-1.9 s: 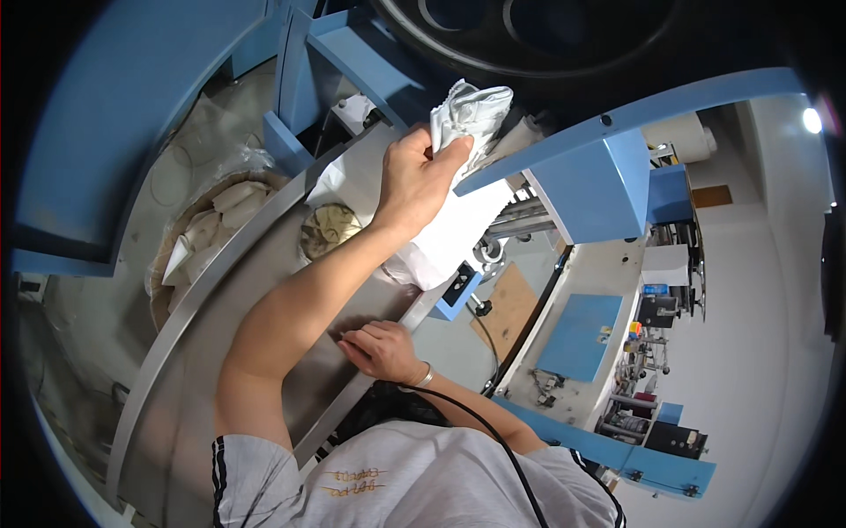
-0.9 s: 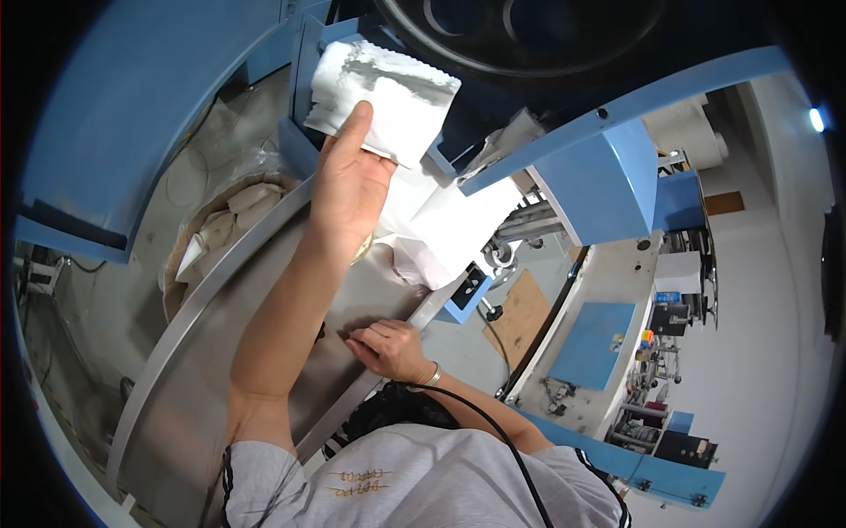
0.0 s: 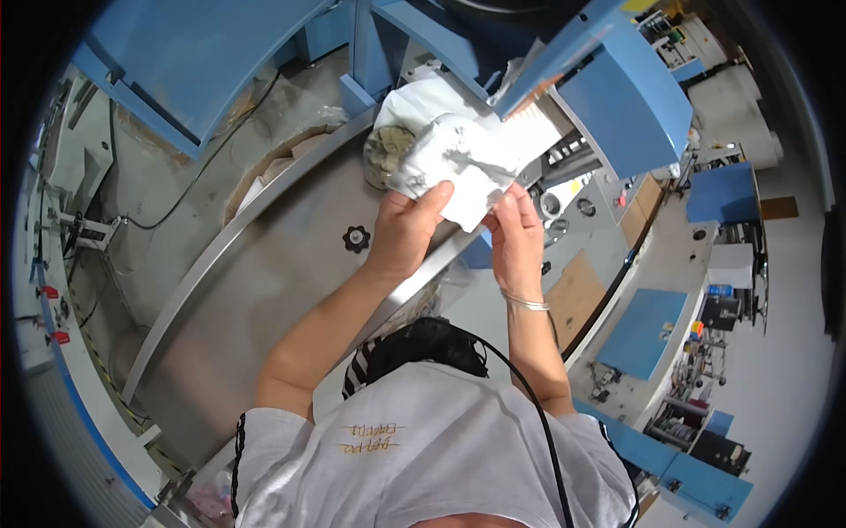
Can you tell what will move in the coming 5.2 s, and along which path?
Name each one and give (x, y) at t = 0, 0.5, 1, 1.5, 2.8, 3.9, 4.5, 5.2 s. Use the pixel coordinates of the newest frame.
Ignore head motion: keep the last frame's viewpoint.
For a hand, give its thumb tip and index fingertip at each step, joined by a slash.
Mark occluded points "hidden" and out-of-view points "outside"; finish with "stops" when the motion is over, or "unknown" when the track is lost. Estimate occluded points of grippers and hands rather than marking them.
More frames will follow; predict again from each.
folded white cloth with serrated edges: (456, 169) (523, 236) (529, 254) (529, 268) (556, 251) (558, 257) (566, 266) (558, 267)
left hand: (446, 187)/(453, 163) (496, 278)/(491, 216) (500, 260)/(513, 241) (497, 285)/(513, 256) (477, 262)/(496, 229) (474, 273)/(496, 238) (482, 274)/(499, 237) (512, 277)/(515, 261)
right hand: (505, 194)/(496, 179) (553, 243)/(545, 225) (563, 255)/(558, 228) (562, 264)/(554, 241) (617, 272)/(610, 268) (577, 277)/(575, 260) (560, 282)/(566, 261) (561, 285)/(562, 270)

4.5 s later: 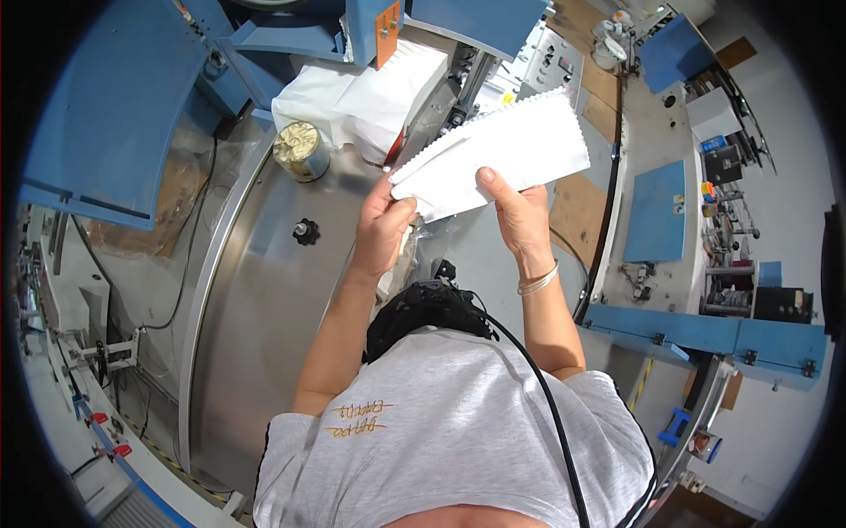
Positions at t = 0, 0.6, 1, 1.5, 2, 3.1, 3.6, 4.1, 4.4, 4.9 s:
folded white cloth with serrated edges: (489, 154) (482, 160) (431, 176) (435, 178) (448, 179) (498, 176) (489, 179) (473, 196) (467, 192) (456, 186)
clean white cloth sheet: hidden hidden (559, 142) (564, 151) (538, 173) (504, 171) (489, 179) hidden hidden hidden
left hand: (411, 204)/(414, 163) (439, 191)/(437, 176) (409, 172)/(420, 154) (424, 183)/(422, 157) (448, 181)/(455, 157) (465, 195)/(473, 171) (461, 206)/(455, 150) (447, 198)/(455, 169) (449, 190)/(442, 163) (437, 174)/(427, 152)
right hand: (485, 170)/(489, 151) (493, 175)/(490, 161) (547, 158)/(540, 149) (558, 169)/(551, 161) (536, 199)/(527, 187) (517, 143)/(511, 143) (507, 152)/(502, 147) (488, 186)/(484, 161) (491, 187)/(494, 211) (477, 179)/(469, 168)

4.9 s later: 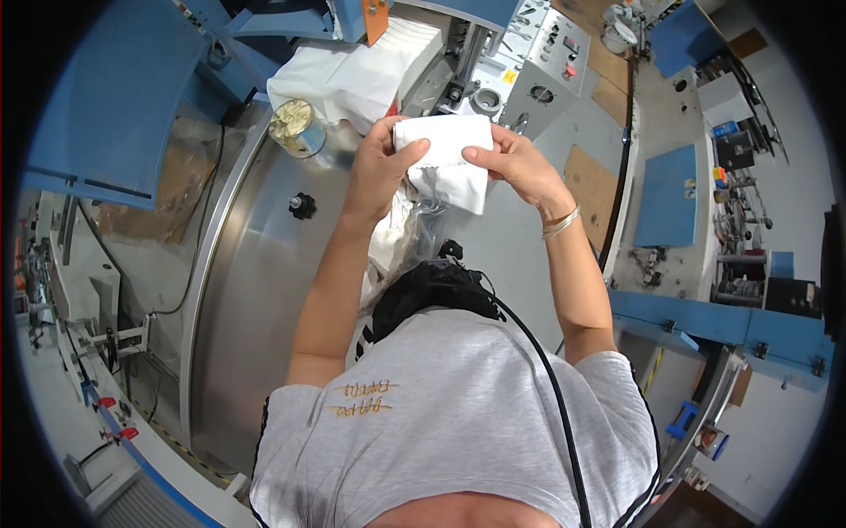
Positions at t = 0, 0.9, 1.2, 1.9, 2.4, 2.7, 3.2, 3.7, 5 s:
folded white cloth with serrated edges: (446, 154) (442, 164) (437, 170) (450, 163) (409, 134) (370, 136) (279, 36) outside outside
left hand: (425, 142)/(417, 122) (419, 168)/(422, 135) (410, 167)/(420, 140) (424, 178)/(426, 145) (407, 154)/(404, 142) (359, 150)/(355, 137) (279, 47)/(274, 52) (314, 15)/(314, 24) outside
right hand: (467, 146)/(460, 138) (472, 147)/(459, 123) (494, 130)/(455, 124) (476, 181)/(470, 150) (425, 162)/(423, 141) (391, 176)/(383, 161) (380, 181)/(381, 173) (383, 174)/(386, 169) (386, 177)/(386, 172)

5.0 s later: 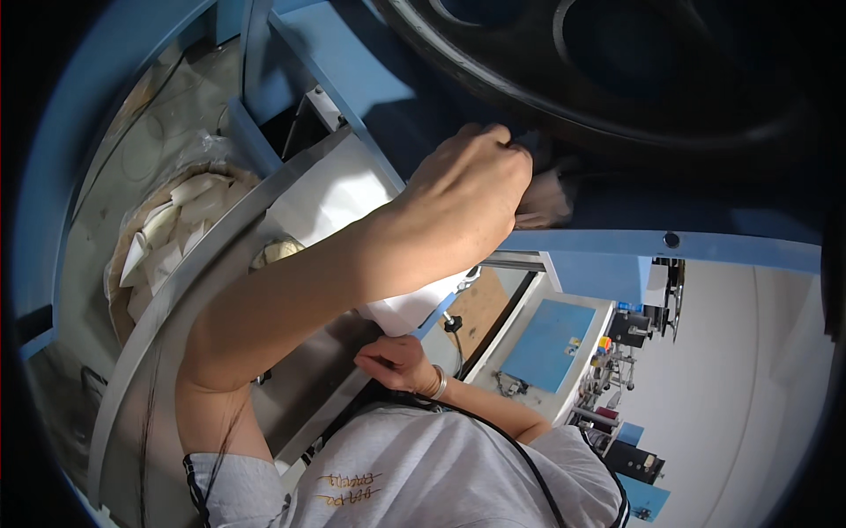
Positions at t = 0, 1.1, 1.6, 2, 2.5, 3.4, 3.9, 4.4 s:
folded white cloth with serrated edges: (531, 145) (515, 156) (507, 161) (519, 158) (529, 156) (237, 255) (351, 163) (526, 339)
left hand: (498, 186)/(499, 178) (482, 191)/(481, 171) (493, 177)/(479, 172) (494, 180)/(487, 173) (481, 188)/(473, 175) (210, 304)/(230, 254) (328, 208)/(324, 164) (476, 365)/(482, 309)
right hand: (362, 363)/(364, 359) (361, 354)/(365, 351) (363, 351)/(367, 348) (361, 359)/(365, 356) (360, 358)/(363, 355) (362, 343)/(367, 341) (356, 347)/(362, 345) (351, 349)/(354, 345)

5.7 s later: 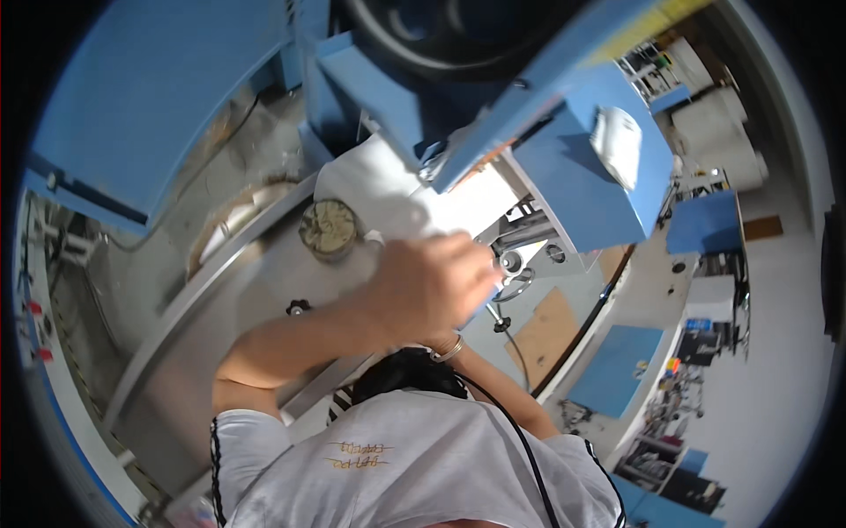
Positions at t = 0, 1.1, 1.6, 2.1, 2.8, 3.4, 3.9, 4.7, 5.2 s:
crumpled stained white rag: (434, 158) (490, 140) (486, 141) (473, 142) (466, 143) (430, 100) (371, 120) (538, 438) outside
left hand: (489, 272)/(474, 270) (467, 165)/(460, 153) (457, 160)/(455, 162) (444, 168)/(449, 153) (457, 164)/(449, 150) (398, 118)/(401, 104) (326, 159)/(336, 128) (502, 423)/(528, 433) (496, 512)/(511, 520)
right hand: (390, 315)/(394, 312) (394, 328)/(395, 324) (393, 327)/(395, 323) (392, 327)/(394, 325) (392, 324)/(393, 320) (390, 312)/(394, 311) (388, 302)/(392, 303) (551, 454)/(549, 434) outside/(502, 522)

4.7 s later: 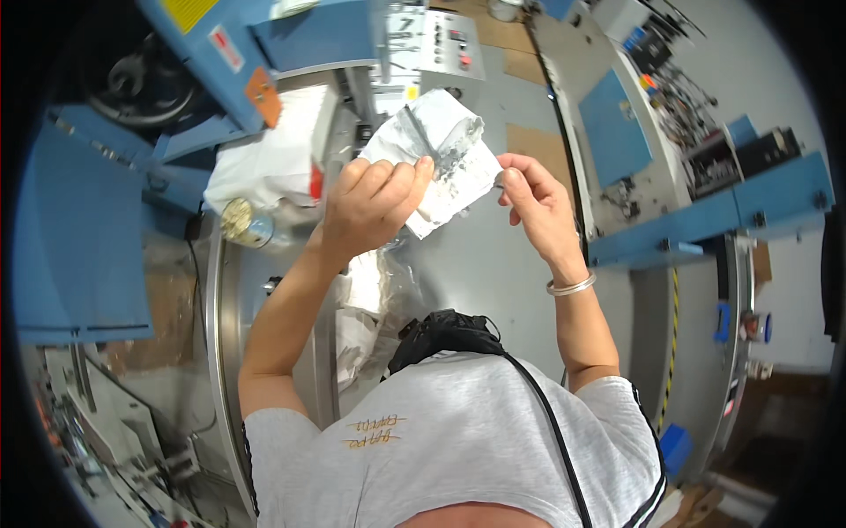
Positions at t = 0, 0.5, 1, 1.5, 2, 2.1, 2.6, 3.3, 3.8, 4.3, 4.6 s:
crumpled stained white rag: (434, 158) (590, 282) (653, 331) (605, 317) (587, 318) (588, 314) (587, 306) (598, 314) (628, 326) (605, 323) (595, 321)
left hand: (411, 187)/(428, 167) (566, 296)/(589, 291) (623, 324)/(658, 320) (578, 325)/(582, 281) (562, 282)/(555, 270) (562, 273)/(556, 264) (549, 262)/(552, 258) (571, 283)/(570, 269) (573, 308)/(567, 303) (596, 334)/(595, 328) (579, 332)/(586, 322)
right hand: (504, 173)/(495, 166) (610, 311)/(597, 309) (654, 354)/(645, 353) (616, 338)/(610, 339) (610, 343)/(604, 343) (612, 345)/(606, 346) (615, 351)/(612, 354) (621, 358)/(618, 358) (618, 368)/(626, 363) (592, 370)/(606, 359) (606, 370)/(619, 361)

